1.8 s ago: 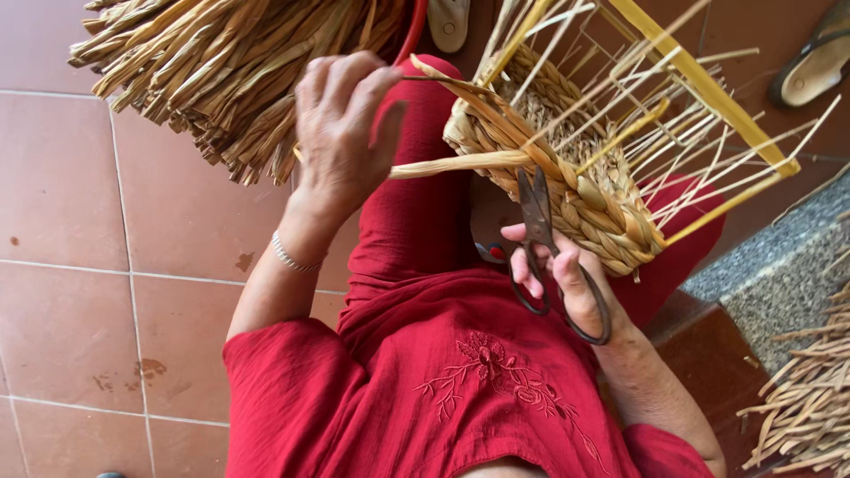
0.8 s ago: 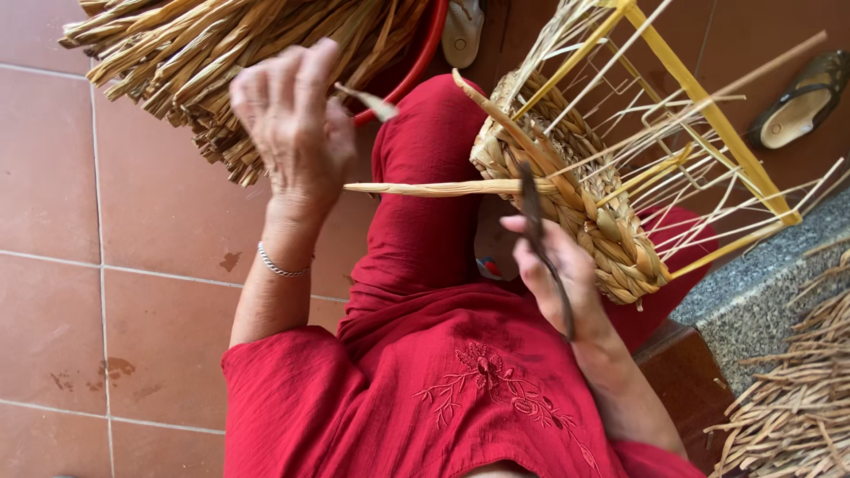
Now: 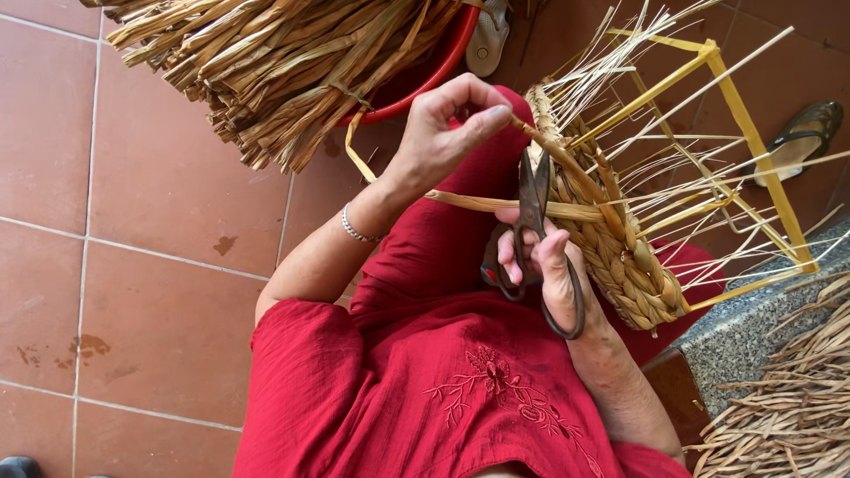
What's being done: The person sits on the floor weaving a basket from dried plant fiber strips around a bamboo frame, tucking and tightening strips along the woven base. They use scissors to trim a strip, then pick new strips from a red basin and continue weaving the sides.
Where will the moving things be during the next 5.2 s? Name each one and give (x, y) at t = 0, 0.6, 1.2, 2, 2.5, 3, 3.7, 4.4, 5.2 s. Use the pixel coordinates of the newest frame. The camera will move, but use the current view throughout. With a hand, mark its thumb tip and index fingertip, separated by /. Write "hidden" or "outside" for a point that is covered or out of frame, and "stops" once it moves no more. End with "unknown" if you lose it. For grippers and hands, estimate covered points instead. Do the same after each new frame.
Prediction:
dark metal scissors: (533, 232) (534, 233) (543, 239) (680, 432) (734, 408) (759, 356) (533, 276) (455, 205) (480, 218)
thin dried fiber strip: hidden hidden hidden hidden hidden (224, 33) (304, 79) (410, 150) (417, 143)
left hand: (499, 114)/(503, 110) (493, 149)/(487, 146) (449, 135)/(450, 137) (311, 29)/(311, 6) (283, 22)/outside (237, 1)/outside (264, 127)/(285, 98) (375, 256)/(408, 236) (418, 141)/(416, 136)
right hand: (565, 238)/(501, 216) (553, 228)/(491, 218) (526, 231)/(473, 231) (689, 412)/(722, 415) (738, 395)/(750, 395) (762, 356)/(770, 338) (553, 295)/(493, 244) (421, 227)/(421, 184) (486, 223)/(452, 172)

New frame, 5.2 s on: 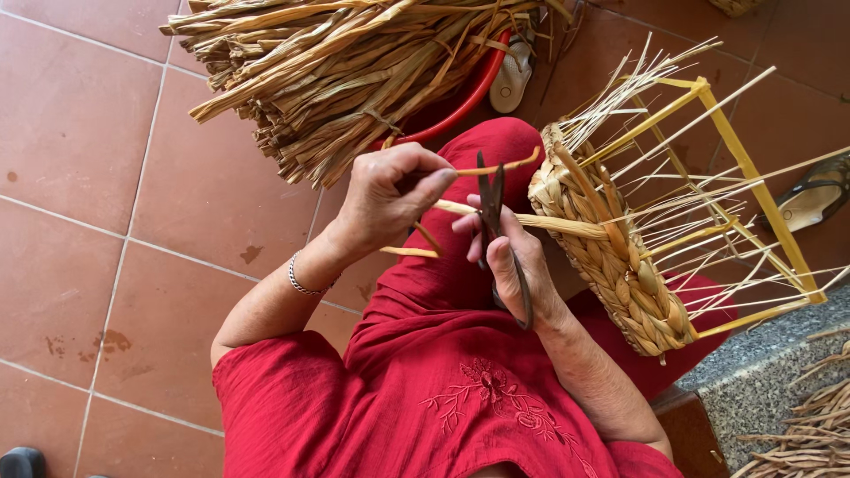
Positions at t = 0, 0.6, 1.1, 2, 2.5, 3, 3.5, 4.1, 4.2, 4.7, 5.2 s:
partly woven basket on yellow frame: (664, 219) (664, 219) (664, 219) (664, 219) (664, 219) (664, 219) (731, 277) (727, 259) (723, 259) (721, 258) (744, 255)
dark metal scissors: (495, 236) (549, 212) (713, 219) (684, 305) (707, 475) (673, 451) (729, 471) stops
thin dried fiber strip: (445, 175) (489, 208) (511, 194) (315, 68) (516, 187) (544, 204) (558, 180) (551, 154) (544, 153) (552, 158) (542, 154)
long pale dried fiber strip: (458, 208) (458, 208) (458, 208) (458, 208) (458, 208) (458, 208) (458, 208) (458, 208) (458, 208) (543, 249) (618, 133)
left hand: (446, 173)/(445, 170) (492, 212)/(494, 173) (414, 192)/(418, 182) outside (501, 190)/(503, 185) (558, 225)/(573, 223) (608, 227)/(620, 218) (615, 261)/(626, 246) (609, 264)/(619, 250) (518, 253)/(535, 241) (600, 222)/(630, 205)
right hand: (500, 245)/(473, 201) (511, 212)/(527, 181) (667, 174)/(712, 158) (648, 292)/(677, 277) (675, 462)/(719, 471) (662, 468)/(685, 460) (645, 306)/(675, 294) (618, 277)/(635, 281) (626, 267)/(641, 269) (623, 230)/(642, 219) (620, 241)/(632, 231)

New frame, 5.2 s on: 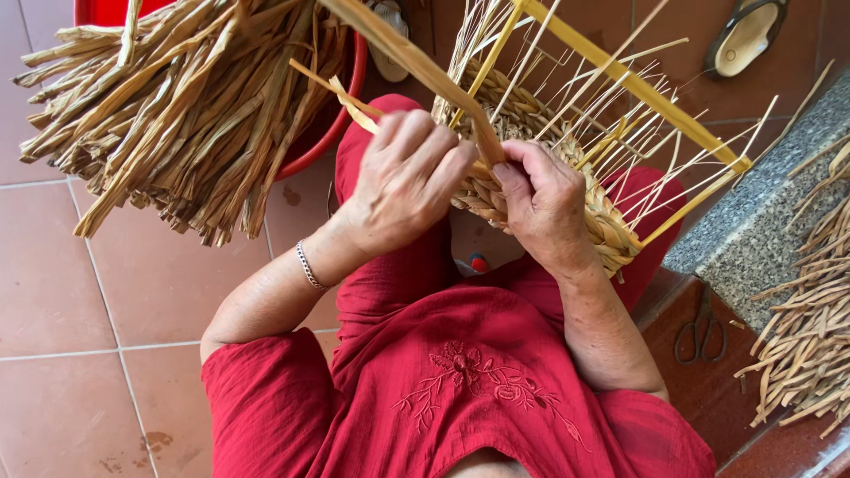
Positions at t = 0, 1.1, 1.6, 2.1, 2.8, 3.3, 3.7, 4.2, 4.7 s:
thin dried fiber strip: (372, 113) (415, 159) (400, 151) (429, 131) (499, 38) (443, 115) (411, 123) (389, 105) (385, 132)
long pale dried fiber strip: (418, 64) (440, 111) (400, 115) (377, 93) (402, 181) (409, 174) (397, 178) (393, 172) (364, 49)
left hand: (457, 155)/(469, 128) (436, 110)/(441, 87) (426, 166)/(416, 104) (438, 134)/(452, 102) (457, 101)/(479, 36) (420, 96)/(432, 72) (379, 80)/(382, 84) (386, 137)/(388, 140) (430, 67)/(426, 48)
right hand: (493, 163)/(498, 149) (480, 137)/(486, 144) (484, 127)/(516, 115) (465, 148)/(467, 123) (473, 125)/(477, 107) (471, 143)/(482, 116) (467, 151)/(472, 131) (471, 140)/(475, 129) (460, 123)/(488, 124)

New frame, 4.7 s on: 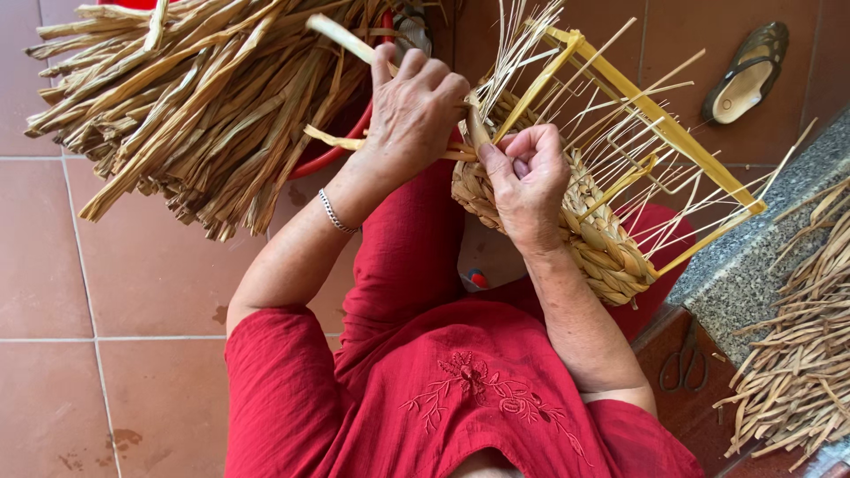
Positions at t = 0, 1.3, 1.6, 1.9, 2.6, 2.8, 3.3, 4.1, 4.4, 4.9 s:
partly woven basket on yellow frame: (595, 170) (604, 164) (604, 164) (624, 165) (636, 168) (637, 165) (635, 164) (632, 167) (624, 161) (642, 168)
thin dried fiber strip: (412, 149) (615, 274) (629, 280) (654, 268) (678, 275) (665, 271) (646, 262) (692, 191) (677, 173) (636, 200)
long pale dried fiber strip: (398, 69) (588, 134) (586, 157) (612, 163) (602, 176) (599, 178) (589, 180) (585, 172) (569, 168) (545, 237)
left hand: (464, 93)/(464, 76) (503, 127)/(490, 74) (554, 181)/(560, 170) (644, 245)/(658, 236) (684, 266)/(690, 260) (658, 247)/(690, 221) (651, 238)/(661, 226) (695, 223)/(729, 220) (666, 218)/(663, 211) (671, 270)/(676, 262)
right hand: (484, 147)/(511, 150) (697, 243)/(689, 229) (694, 250)/(686, 243) (707, 250)/(710, 244) (705, 245)/(706, 242) (702, 252)/(700, 245) (691, 235)/(709, 235) (688, 246)/(688, 238) (698, 246)/(702, 240) (694, 232)/(689, 227)

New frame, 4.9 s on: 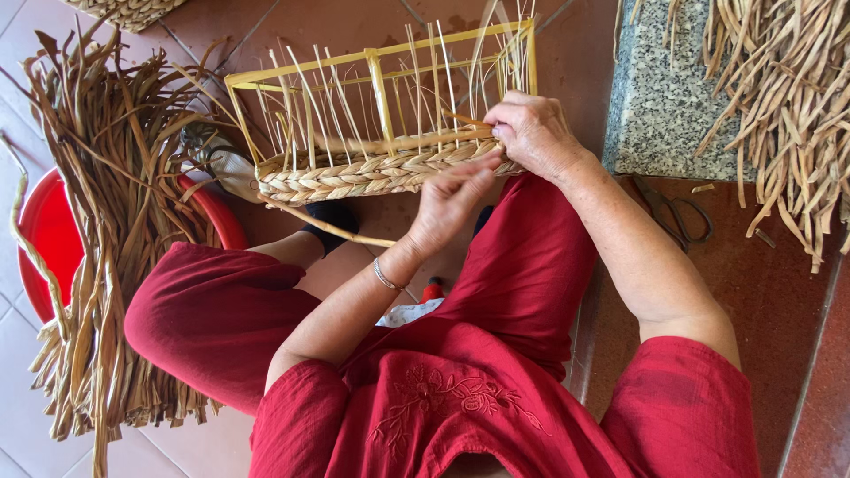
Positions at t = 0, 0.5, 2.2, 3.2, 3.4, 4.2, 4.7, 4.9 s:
partly woven basket on yellow frame: (388, 119) (383, 121) (406, 94) (332, 165) (336, 159) stops
thin dried fiber strip: (425, 138) (381, 155) hidden hidden hidden hidden hidden hidden
long pale dried fiber strip: (365, 240) (423, 217) (433, 190) (324, 267) (380, 254) (322, 270) (325, 238) (245, 194)
long tan dried fiber strip: hidden hidden hidden (200, 209) (208, 210) (227, 193) (226, 188) (199, 180)
left hand: (488, 175)/(496, 161) (436, 156)/(438, 147) unknown
right hand: (499, 116)/(491, 117) (499, 115)/(501, 120) (507, 86)/(519, 55) (461, 170)/(462, 149) (461, 165)/(462, 151) (463, 156)/(467, 155) (443, 157)/(437, 159) (449, 175)/(442, 165)

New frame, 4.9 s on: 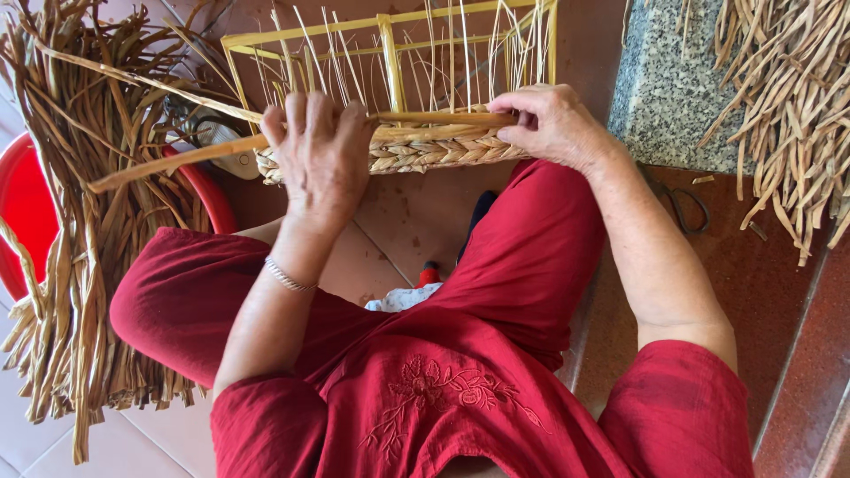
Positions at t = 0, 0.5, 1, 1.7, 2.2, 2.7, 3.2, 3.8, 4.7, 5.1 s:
long pale dried fiber strip: (305, 130) (407, 90) (392, 107) (419, 130) hidden hidden hidden (434, 169) (433, 172) (426, 148)
long tan dried fiber strip: (252, 117) (272, 122) (341, 200) (354, 184) (351, 129) (352, 78) (358, 96) (357, 85) (365, 152) (358, 147)
left hand: (373, 128)/(365, 121) (497, 79)/(482, 81) (474, 136)/(484, 120) (407, 157)/(408, 141) (398, 126)/(398, 116) (451, 144)/(461, 109) (456, 101)/(457, 95) (437, 100)/(454, 105) (384, 143)/(380, 136) (403, 171)/(398, 150)
right hand: (503, 122)/(496, 111) (508, 113)/(507, 105) (498, 104)/(492, 101) (493, 95)/(498, 81) (483, 130)/(477, 116) (489, 108)/(484, 99) (490, 105)/(487, 105) (483, 104)/(479, 94) (476, 96)/(488, 97) (466, 97)/(460, 98)

